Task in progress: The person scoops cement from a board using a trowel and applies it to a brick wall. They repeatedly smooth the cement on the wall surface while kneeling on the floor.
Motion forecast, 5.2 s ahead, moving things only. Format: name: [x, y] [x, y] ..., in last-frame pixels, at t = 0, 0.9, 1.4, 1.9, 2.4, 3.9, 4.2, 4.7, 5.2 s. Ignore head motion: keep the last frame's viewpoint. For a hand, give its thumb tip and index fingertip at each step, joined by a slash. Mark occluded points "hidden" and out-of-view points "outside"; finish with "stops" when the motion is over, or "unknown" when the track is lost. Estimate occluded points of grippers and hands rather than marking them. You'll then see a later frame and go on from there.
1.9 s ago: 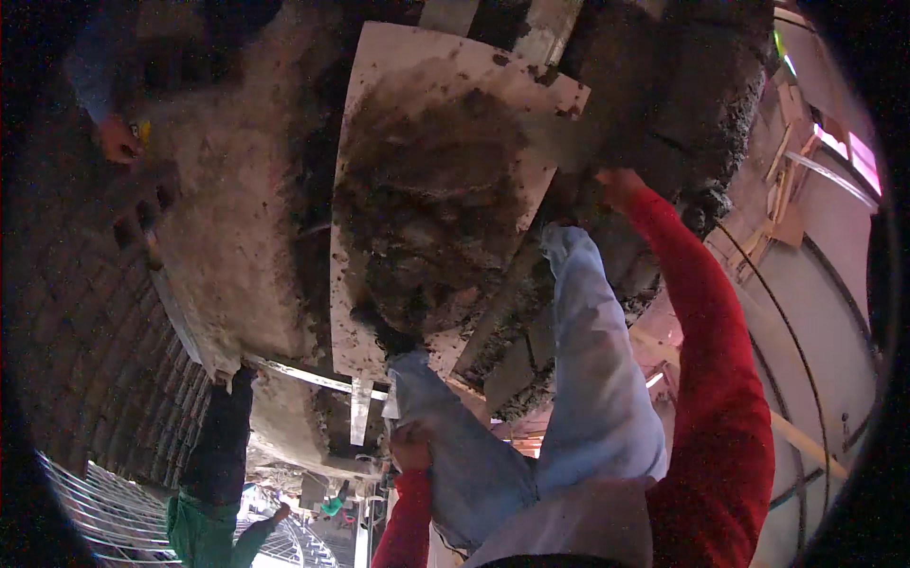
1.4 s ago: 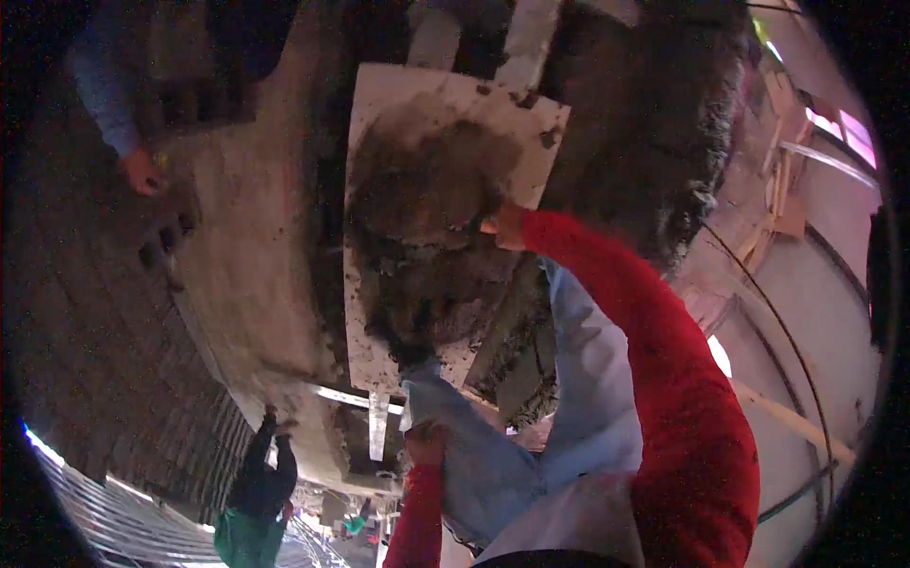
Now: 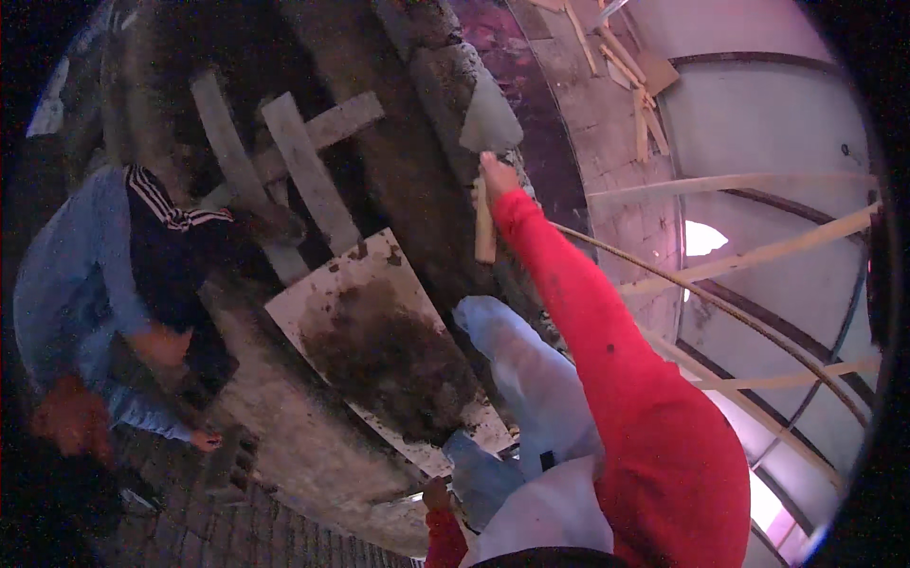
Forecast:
pointed metal trowel with wooden handle: [488, 142] [337, 298] [360, 378] [396, 369] [391, 345] [407, 268] [403, 351] [405, 352] [457, 147]
left hand: [446, 489]/[442, 482] [491, 481]/[489, 481] [499, 482]/[492, 482] [497, 480]/[488, 481] [493, 479]/[485, 481] [485, 484]/[480, 484] [486, 481]/[479, 481] [481, 479]/[478, 479] [453, 475]/[449, 476]
right hand: [484, 163]/[481, 178] [367, 296]/[363, 288] [362, 360]/[360, 360] [405, 357]/[402, 355] [412, 338]/[413, 333] [448, 269]/[441, 263] [421, 340]/[416, 334] [433, 351]/[429, 344] [467, 171]/[475, 182]

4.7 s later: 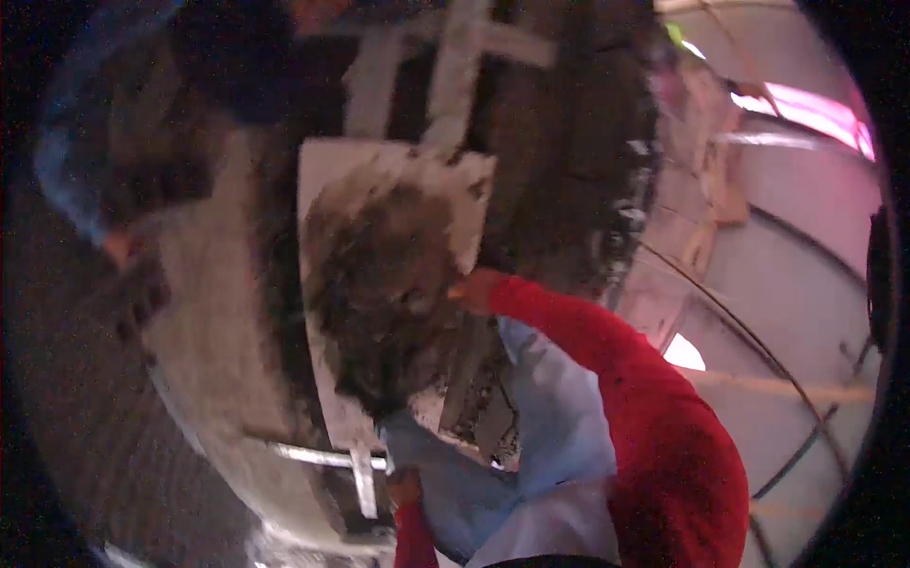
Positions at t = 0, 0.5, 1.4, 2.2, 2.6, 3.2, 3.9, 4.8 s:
pointed metal trowel with wooden handle: [427, 288] [627, 132] [658, 103] [457, 240] [416, 321] [420, 331] [389, 299] [471, 263]
left hand: [415, 471]/[408, 470] [389, 454]/[383, 453] [380, 457]/[382, 455] [420, 481]/[410, 477] [422, 479]/[410, 477] [420, 479]/[408, 475] [424, 478]/[414, 476] [401, 452]/[389, 442]
right hand: [462, 303]/[456, 294] [629, 156]/[618, 171] [657, 103]/[647, 111] [501, 256]/[503, 247] [453, 323]/[453, 313] [451, 324]/[441, 318] [420, 299]/[413, 291] [509, 295]/[504, 287]

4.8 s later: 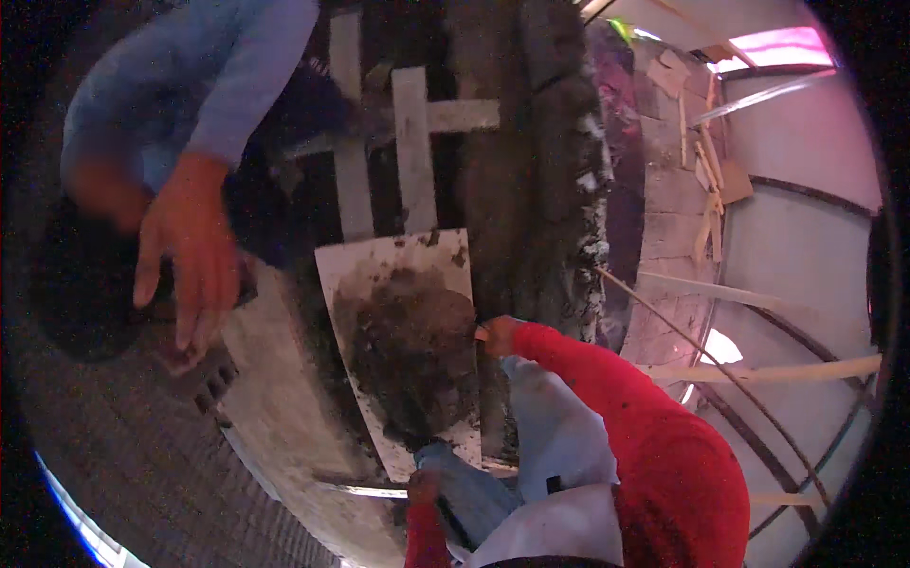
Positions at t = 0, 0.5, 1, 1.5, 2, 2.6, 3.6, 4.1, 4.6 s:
pointed metal trowel with wooden handle: [455, 327] [563, 148] [610, 73] [604, 95] [582, 110] [648, 146] [576, 275] [412, 311] [372, 328]
left hand: [434, 478]/[424, 470] [399, 449]/[394, 446] [365, 363]/[368, 365] [380, 354]/[375, 357] [357, 354]/[351, 352] outside outside unknown
right hand: [489, 347]/[486, 341] [568, 175]/[560, 195] [604, 88]/[608, 89] [598, 110]/[606, 114] [574, 115]/[569, 129] [635, 167]/[638, 184] [522, 245]/[523, 253] [388, 237]/[367, 256] [363, 273]/[342, 267]

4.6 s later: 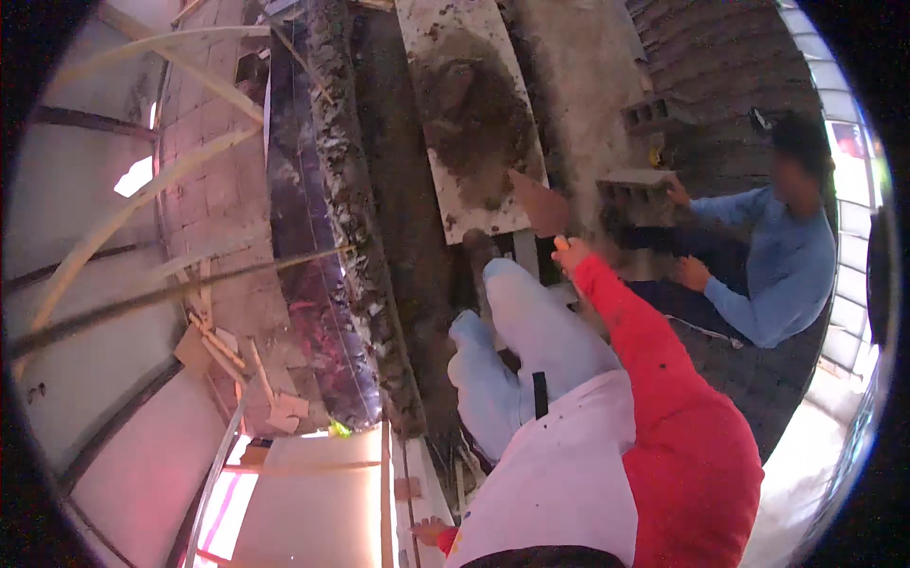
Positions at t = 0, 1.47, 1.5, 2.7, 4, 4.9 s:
pointed metal trowel with wooden handle: [546, 214] [507, 141] [505, 140] [502, 153] [376, 415] [396, 413]
left hand: [413, 514]/[415, 517] [492, 356]/[483, 360] [493, 355]/[485, 358] [507, 357]/[496, 360] [491, 357]/[490, 358] [496, 360]/[492, 361]
right hand: [553, 254]/[562, 255] [503, 150]/[507, 152] [504, 149]/[509, 150] [508, 169]/[512, 172] [385, 397]/[382, 393] [399, 404]/[393, 404]

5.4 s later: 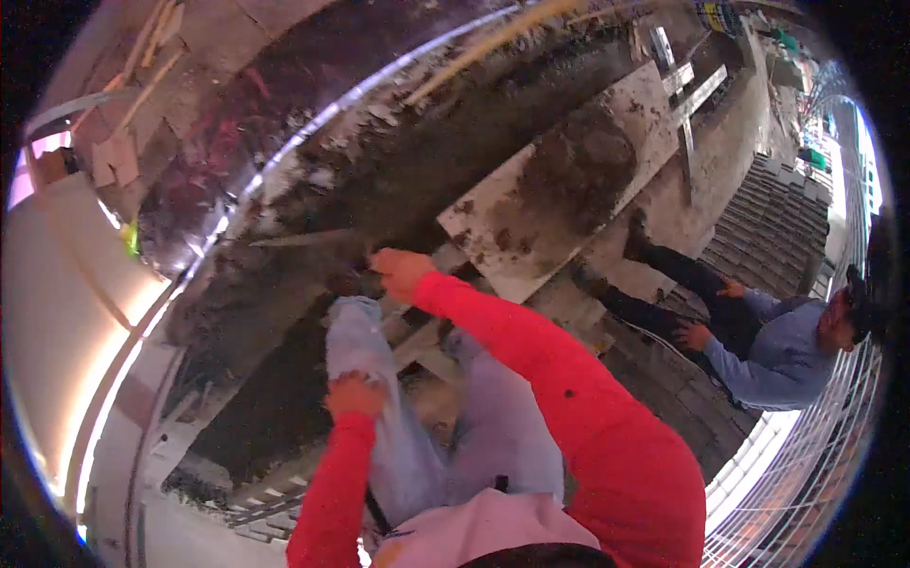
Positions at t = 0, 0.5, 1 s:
pointed metal trowel with wooden handle: [330, 244] [512, 226] [558, 199]
left hand: [378, 385]/[360, 375] [391, 393]/[376, 389] [418, 389]/[397, 389]
right hand: [386, 276]/[380, 267] [513, 230]/[504, 240] [551, 209]/[543, 214]

